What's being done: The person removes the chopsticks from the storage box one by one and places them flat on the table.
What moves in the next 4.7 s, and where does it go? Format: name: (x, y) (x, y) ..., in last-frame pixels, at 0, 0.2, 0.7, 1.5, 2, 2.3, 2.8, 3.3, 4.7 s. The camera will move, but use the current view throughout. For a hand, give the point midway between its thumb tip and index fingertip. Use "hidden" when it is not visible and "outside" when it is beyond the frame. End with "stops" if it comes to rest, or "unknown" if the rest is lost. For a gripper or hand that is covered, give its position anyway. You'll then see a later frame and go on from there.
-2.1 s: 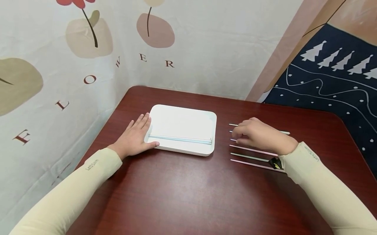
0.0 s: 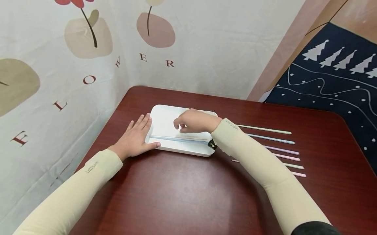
cream chopstick: (181, 136) (181, 136) (181, 136) (181, 135) (181, 134) (181, 128) (184, 122) (191, 121) (218, 133)
right hand: (174, 131) (172, 132) (173, 134) (174, 134) (174, 131) (175, 127) (180, 121) (186, 121) (216, 133)

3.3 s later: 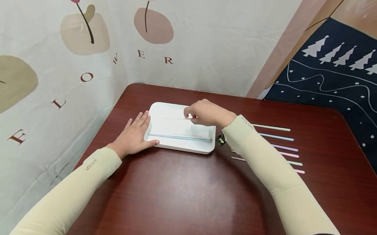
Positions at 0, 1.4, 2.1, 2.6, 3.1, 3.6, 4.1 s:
cream chopstick: (190, 119) (217, 131) (236, 139) (247, 150) (260, 163) (267, 168) (268, 168)
right hand: (185, 119) (215, 131) (230, 140) (241, 150) (253, 164) (260, 169) (261, 170)

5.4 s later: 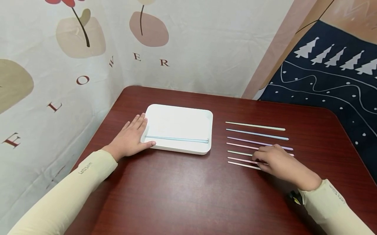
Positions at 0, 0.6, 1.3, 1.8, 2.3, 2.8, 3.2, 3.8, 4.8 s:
right hand: (251, 163) (241, 154) (224, 146) (215, 143) (203, 138) (192, 135) (183, 132) (171, 133) (170, 134)

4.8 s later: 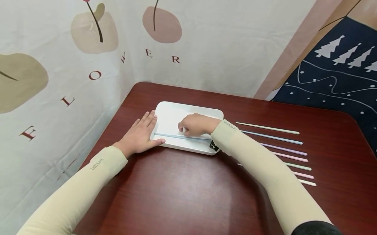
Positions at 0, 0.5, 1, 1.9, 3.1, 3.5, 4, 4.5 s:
white chopstick: (186, 136) (186, 136) (186, 134) (186, 132) (215, 126) (234, 135) (255, 140) (269, 152)
right hand: (179, 133) (179, 134) (178, 134) (179, 130) (207, 127) (229, 136) (248, 142) (261, 154)

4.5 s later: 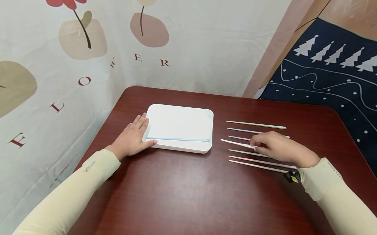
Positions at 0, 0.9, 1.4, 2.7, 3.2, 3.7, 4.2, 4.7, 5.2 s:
white chopstick: (254, 147) (263, 170) (264, 172) stops
right hand: (248, 149) (256, 172) (258, 175) (239, 158) (219, 148) (201, 136) (185, 129) (174, 128) (169, 134)

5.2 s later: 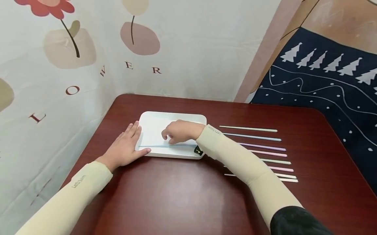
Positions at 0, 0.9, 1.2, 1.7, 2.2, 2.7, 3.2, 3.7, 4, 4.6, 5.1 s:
light blue chopstick: (171, 146) (171, 141) (173, 134) (175, 132) (187, 130) (203, 134) (219, 144) (239, 157) (247, 164) (255, 176) (259, 183)
right hand: (163, 141) (165, 141) (165, 135) (170, 133) (183, 130) (198, 134) (214, 146) (233, 159) (240, 166) (249, 179) (253, 186)

